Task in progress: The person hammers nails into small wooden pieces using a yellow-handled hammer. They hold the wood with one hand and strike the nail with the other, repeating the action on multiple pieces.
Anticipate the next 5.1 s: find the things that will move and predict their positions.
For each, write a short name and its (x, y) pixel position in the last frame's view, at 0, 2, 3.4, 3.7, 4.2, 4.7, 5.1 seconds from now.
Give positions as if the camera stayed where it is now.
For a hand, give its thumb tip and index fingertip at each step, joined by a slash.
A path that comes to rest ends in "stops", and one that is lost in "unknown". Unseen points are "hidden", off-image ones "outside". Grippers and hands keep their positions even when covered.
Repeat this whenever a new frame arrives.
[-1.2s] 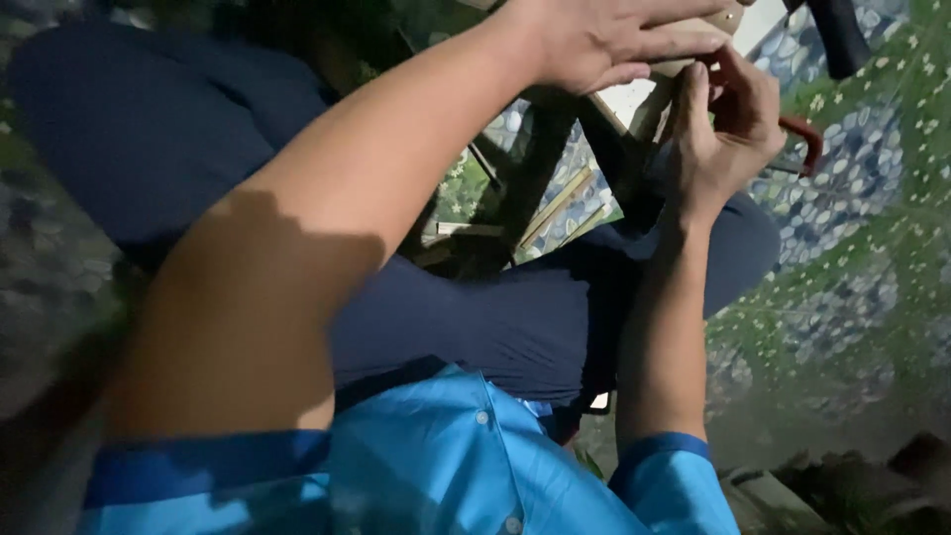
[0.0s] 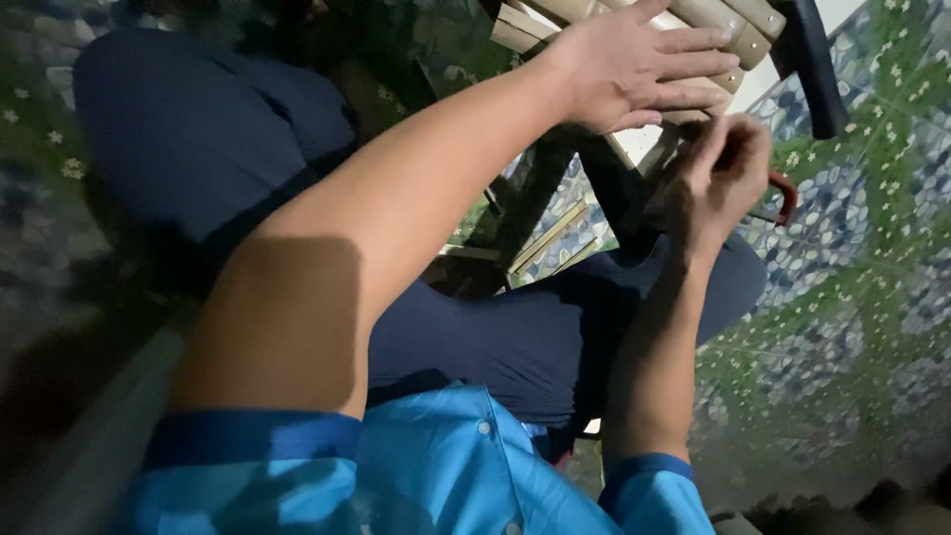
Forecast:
left hand: (657, 115)/(730, 81) (652, 128)/(639, 94) (657, 113)/(723, 85) (659, 119)/(671, 97) (664, 121)/(737, 90) (661, 118)/(739, 86) (658, 112)/(739, 79)
right hand: (725, 118)/(716, 130) outside unknown

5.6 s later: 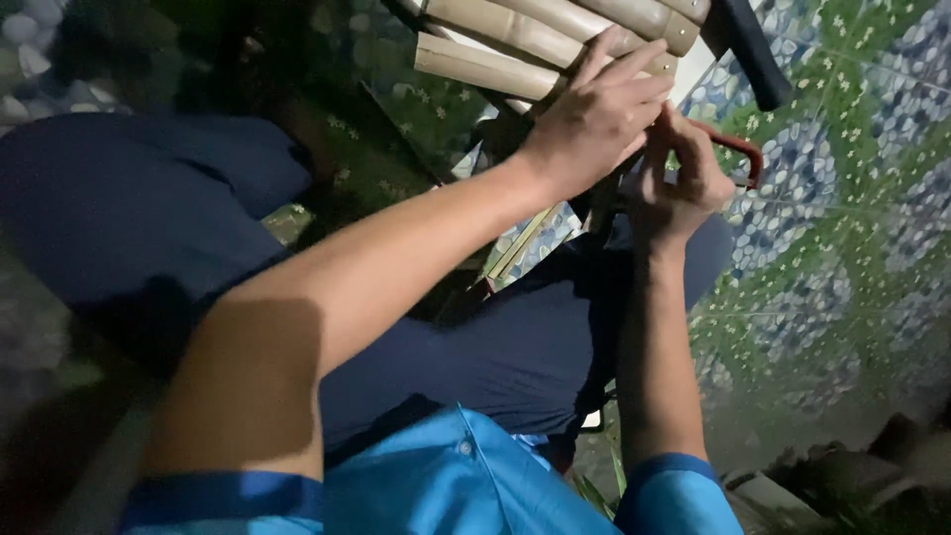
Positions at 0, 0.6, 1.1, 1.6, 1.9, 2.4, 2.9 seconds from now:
yellow-handled claw hammer: (744, 39) (744, 39) (769, 138) (791, 224) (696, 192) (707, 191) (716, 207)
left hand: (651, 117)/(658, 113) (652, 95)/(652, 112) (625, 93)/(621, 136) (628, 100)/(623, 119) (635, 96)/(653, 84) (631, 94)/(660, 81) (635, 95)/(660, 88)

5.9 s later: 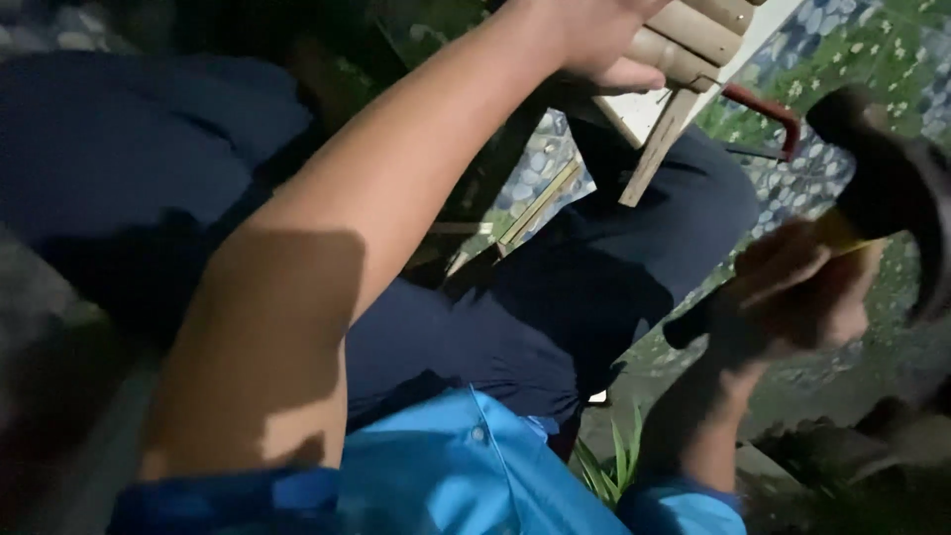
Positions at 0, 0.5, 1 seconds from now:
yellow-handled claw hammer: (835, 235) (764, 188) (846, 212)
right hand: (821, 242)/(809, 216) (750, 197)/(784, 163) (864, 276)/(833, 215)

